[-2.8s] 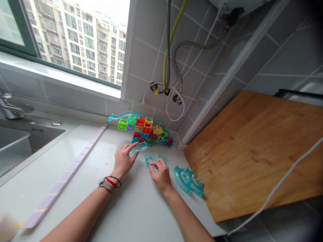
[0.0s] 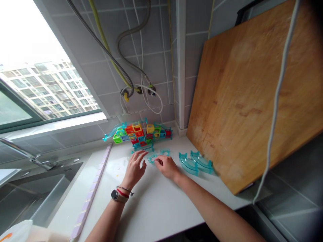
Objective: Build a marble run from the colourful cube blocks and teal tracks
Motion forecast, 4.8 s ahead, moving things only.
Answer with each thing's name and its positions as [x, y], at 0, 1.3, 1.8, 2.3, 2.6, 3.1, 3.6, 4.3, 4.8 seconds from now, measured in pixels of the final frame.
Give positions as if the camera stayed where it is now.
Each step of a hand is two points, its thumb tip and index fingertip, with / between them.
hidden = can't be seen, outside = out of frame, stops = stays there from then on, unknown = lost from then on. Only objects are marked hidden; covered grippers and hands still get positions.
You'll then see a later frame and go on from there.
curved teal track: [188, 163] [158, 159] [149, 135] [146, 129] [143, 129] stops
curved teal track: [188, 166] [156, 165] [141, 157] [140, 157] [140, 157] [139, 157] [134, 156] stops
left hand: [144, 160]/[148, 152] [152, 169]/[158, 161] [142, 158]/[142, 162] [143, 158]/[144, 162] [143, 159]/[145, 162] [143, 159]/[144, 162] [137, 156]/[137, 159] stops
right hand: [156, 162]/[154, 163] [155, 169]/[157, 155] [149, 146]/[151, 137] [140, 136]/[138, 130] [138, 136]/[135, 131] [139, 136]/[135, 131] [141, 135]/[136, 132] [142, 135]/[137, 131] [143, 136]/[137, 128]

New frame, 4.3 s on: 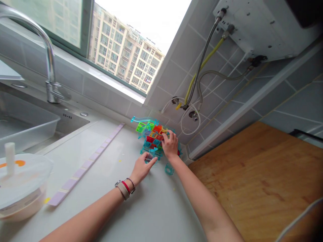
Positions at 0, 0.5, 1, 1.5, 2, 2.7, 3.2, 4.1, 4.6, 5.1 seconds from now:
curved teal track: [153, 154] [153, 154] [153, 154] [155, 154] [157, 138] [153, 134] [149, 134] [146, 132] [145, 131] [144, 129]
left hand: [157, 158]/[152, 161] [157, 158]/[152, 161] [157, 158]/[153, 153] [157, 161]/[156, 151] [153, 153]/[150, 151] [153, 157]/[153, 157] [153, 157]/[153, 157] [150, 153]/[150, 153] [138, 132]/[136, 131] [136, 130]/[134, 129]
right hand: [165, 140]/[163, 134] [164, 141]/[167, 132] [162, 150]/[160, 151] [158, 154]/[157, 156] [162, 137]/[162, 138] [158, 135]/[158, 138] [155, 134]/[155, 137] [159, 161]/[156, 166] [152, 172]/[149, 178] [152, 171]/[148, 178]

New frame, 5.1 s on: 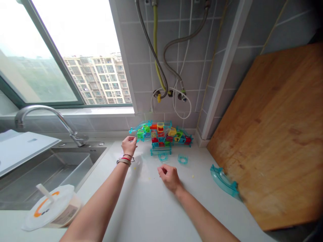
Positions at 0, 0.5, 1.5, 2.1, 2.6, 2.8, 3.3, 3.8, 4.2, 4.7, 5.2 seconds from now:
left hand: [137, 138]/[136, 138] [140, 139]/[139, 140] [136, 136]/[136, 137] [138, 135]/[138, 135] [138, 136]/[139, 137] [138, 136]/[139, 137] [136, 141]/[134, 139] [143, 151]/[143, 149] [141, 150]/[141, 148] [140, 142]/[135, 137] [141, 143]/[138, 138]
right hand: [159, 168]/[159, 175] [151, 138]/[149, 143] [151, 138]/[149, 143] [151, 138]/[149, 143] [152, 139]/[149, 143] [151, 138]/[149, 143] [152, 140]/[149, 144] [152, 137]/[149, 141] stops

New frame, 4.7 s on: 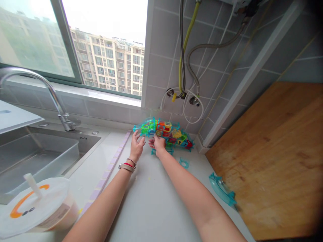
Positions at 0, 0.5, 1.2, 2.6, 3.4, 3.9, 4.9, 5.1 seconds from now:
long teal track: [163, 152] [163, 152] [163, 152] [161, 184] [147, 146] [143, 133] stops
left hand: [144, 138]/[138, 131] [145, 140]/[141, 133] [150, 151]/[150, 146] [165, 190]/[160, 186] [144, 150]/[139, 147] [142, 140]/[139, 138] [158, 157]/[154, 149] [171, 172]/[169, 161]
right hand: [155, 135]/[152, 137] [155, 135]/[152, 138] [170, 186]/[165, 187] [180, 181]/[175, 183] [179, 181]/[173, 178] [176, 182]/[171, 180] [175, 184]/[171, 182] [176, 184]/[172, 183]

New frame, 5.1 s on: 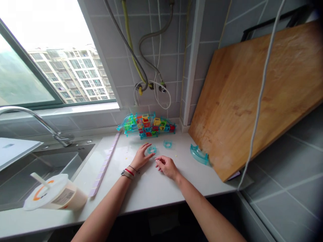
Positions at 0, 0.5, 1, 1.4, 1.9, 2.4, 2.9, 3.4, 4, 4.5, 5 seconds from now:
long purple striped box: [106, 163] [106, 163] [106, 163] [106, 163] [106, 163] [106, 163] [106, 163] [106, 163] [106, 163] [113, 148] [116, 174]
curved teal track: [200, 154] [200, 154] [200, 154] [200, 154] [195, 153] [157, 150] [170, 139] [182, 138] [167, 138] stops
curved teal track: [199, 157] [199, 157] [199, 157] [199, 157] [194, 157] [154, 156] [147, 152] [155, 155] [155, 146] stops
teal square ring piece: [152, 150] [147, 149] [142, 147] [140, 147] stops
teal square ring piece: [168, 145] [166, 143] [161, 144] [157, 143] stops
left hand: [153, 153]/[152, 146] [147, 152]/[146, 149] [142, 149]/[143, 148] [141, 149]/[140, 142] [148, 150]/[149, 147] [153, 155]/[154, 149] [151, 151]/[151, 148] [153, 158]/[158, 156] [154, 149]/[157, 151] [119, 150]/[117, 147] [118, 160]/[115, 157]
right hand: [156, 161]/[155, 161] [164, 147]/[164, 142] [159, 148]/[161, 138] [162, 150]/[164, 139] [195, 155]/[192, 148] [156, 160]/[158, 144] [168, 147]/[171, 135] [177, 141]/[179, 135] [169, 142]/[166, 136] [169, 143]/[166, 140] [168, 142]/[166, 141]

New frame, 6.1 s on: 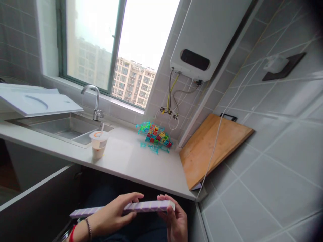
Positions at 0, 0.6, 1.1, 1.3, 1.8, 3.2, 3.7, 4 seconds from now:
long purple striped box: [124, 208] [109, 227] [116, 217] [111, 227] [117, 223] [114, 228] [116, 230] [119, 232]
left hand: [134, 215]/[144, 199] [155, 230]/[152, 224] [153, 230]/[153, 222] [154, 230]/[152, 214] [150, 222]/[153, 219] [153, 220]/[148, 223] [155, 214]/[149, 225] [156, 214]/[150, 226]
right hand: [168, 206]/[163, 198] [161, 207]/[158, 230] [159, 207]/[155, 236] [157, 216]/[153, 219] [158, 212]/[156, 215] [160, 205]/[155, 222] [159, 211]/[156, 216] [158, 206]/[156, 213]

